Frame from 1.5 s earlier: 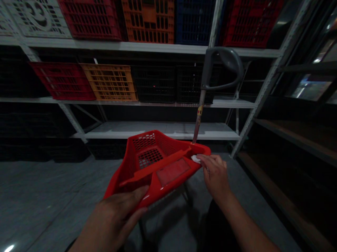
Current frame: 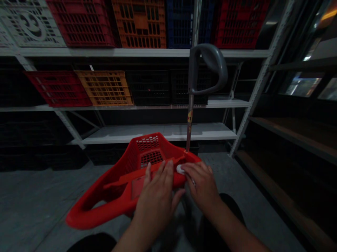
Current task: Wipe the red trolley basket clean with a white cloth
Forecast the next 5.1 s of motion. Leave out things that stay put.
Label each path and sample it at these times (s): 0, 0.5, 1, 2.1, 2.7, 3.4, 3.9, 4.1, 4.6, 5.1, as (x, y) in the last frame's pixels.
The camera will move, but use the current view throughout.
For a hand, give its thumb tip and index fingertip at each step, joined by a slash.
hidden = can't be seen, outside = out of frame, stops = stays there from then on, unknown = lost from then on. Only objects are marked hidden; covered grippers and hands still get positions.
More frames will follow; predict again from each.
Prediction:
red shopping trolley: (142, 170) (141, 168) (138, 175) (135, 174) (138, 171) (141, 173) (145, 172) (146, 171) (149, 172) (160, 170)
white cloth: (181, 169) (190, 161) (183, 176) (178, 178) (175, 184) (172, 189) (167, 197) (170, 188) (162, 195) (168, 183)
left hand: (183, 189)/(178, 166) (169, 192)/(173, 179) (180, 193)/(179, 184) (180, 196)/(179, 183) (170, 201)/(172, 190) (161, 212)/(166, 197) (150, 218)/(158, 200) (150, 228)/(156, 200) (157, 220)/(159, 200) (154, 210)/(152, 203)
right hand: (187, 174)/(181, 168) (198, 160)/(192, 160) (188, 181)/(180, 177) (184, 183)/(177, 181) (182, 188)/(175, 189) (179, 186)/(172, 190) (176, 197)/(167, 196) (177, 189)/(169, 187) (168, 194)/(159, 191) (176, 184)/(169, 178)

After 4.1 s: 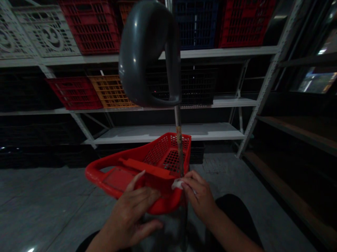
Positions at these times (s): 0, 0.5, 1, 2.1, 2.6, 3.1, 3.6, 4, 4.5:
red shopping trolley: (155, 168) (158, 168) (167, 167) (166, 168) (166, 170) (168, 173) (167, 173) (174, 167) (174, 165)
white cloth: (177, 184) (170, 190) (176, 180) (170, 183) (170, 185) (173, 184) (173, 184) (140, 179) (140, 177)
left hand: (159, 220)/(164, 195) (166, 213)/(168, 194) (163, 204)/(161, 198) (148, 206)/(149, 201) (139, 210)/(140, 201) (133, 210)/(136, 197) (145, 196)/(135, 194) (140, 192)/(131, 190) (135, 193)/(128, 191)
right hand: (184, 185)/(176, 184) (176, 190)/(167, 186) (183, 181)/(176, 175) (175, 184)/(166, 183) (174, 187)/(165, 184) (179, 186)/(171, 182) (177, 180)/(171, 185) (144, 182)/(140, 184) (142, 182)/(140, 181)

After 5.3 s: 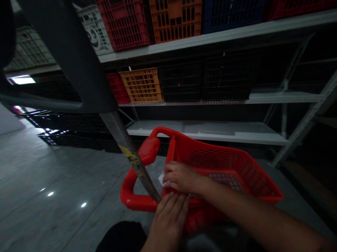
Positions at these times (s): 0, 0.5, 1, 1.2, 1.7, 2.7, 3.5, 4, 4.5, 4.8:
red shopping trolley: (205, 174) (205, 170) (204, 172) (205, 169) (205, 169) (202, 179) (196, 177) stops
white cloth: (163, 180) (161, 176) (162, 178) (166, 166) (168, 160) (168, 155) (169, 144) (171, 140) (170, 137) (165, 152)
left hand: (185, 215)/(191, 200) (180, 215)/(185, 200) (180, 210)/(186, 199) (179, 212)/(186, 199) (179, 211)/(186, 199) (180, 210)/(187, 199) (178, 207)/(186, 199) (177, 208)/(185, 200) unknown
right hand: (165, 185)/(164, 184) (162, 182)/(163, 180) (164, 181)/(163, 183) (167, 170)/(165, 170) (169, 164)/(164, 163) (169, 157)/(168, 160) (168, 147)/(170, 148) (172, 141)/(169, 143) (169, 138)/(170, 139) (167, 151)/(165, 154)

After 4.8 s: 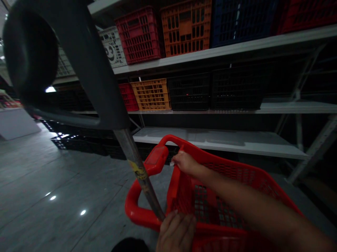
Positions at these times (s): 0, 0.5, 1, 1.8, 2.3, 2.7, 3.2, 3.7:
red shopping trolley: (209, 195) (212, 203) (209, 200) (214, 191) (213, 207) (220, 211) (224, 220) outside
white cloth: (172, 163) (174, 170) (175, 162) (179, 195) outside outside outside outside
left hand: (190, 233)/(197, 222) (192, 237)/(199, 222) (192, 236)/(199, 223) (191, 238)/(199, 224) outside outside outside outside
right hand: (175, 162)/(172, 165) (178, 172)/(174, 175) (178, 163)/(175, 165) (185, 197)/(179, 196) outside (197, 231)/(202, 236) (199, 235)/(202, 239) outside

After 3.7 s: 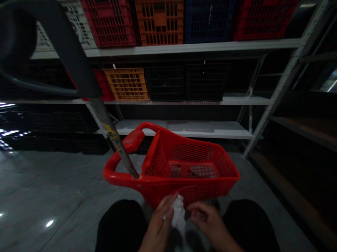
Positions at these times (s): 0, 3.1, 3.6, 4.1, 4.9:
white cloth: (179, 213) (175, 210) (182, 231) (193, 214) (176, 227)
left hand: (172, 210)/(176, 197) (169, 200)/(176, 184) (170, 211)/(170, 215) (180, 219)/(185, 198) (158, 204)/(170, 204)

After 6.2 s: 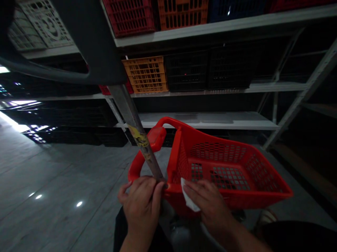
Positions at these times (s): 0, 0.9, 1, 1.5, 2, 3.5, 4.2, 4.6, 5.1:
red shopping trolley: (203, 172) (206, 164) (205, 167) (202, 167) stops
white cloth: (189, 196) (185, 176) (177, 180) (172, 180) (176, 179) (210, 182) (220, 181) (198, 180) (199, 181)
left hand: (162, 184)/(161, 185) (163, 182)/(161, 183) (163, 182)/(161, 182) (167, 181)/(162, 182) (167, 178)/(160, 180) (165, 178)/(160, 176) (166, 177)/(161, 175) stops
right hand: (194, 198)/(180, 186) (188, 181)/(184, 174) (180, 184)/(175, 179) (174, 189)/(169, 194) (178, 182)/(173, 186) (213, 184)/(206, 185) (225, 191)/(217, 180) (204, 189)/(195, 179) (203, 191)/(196, 179)

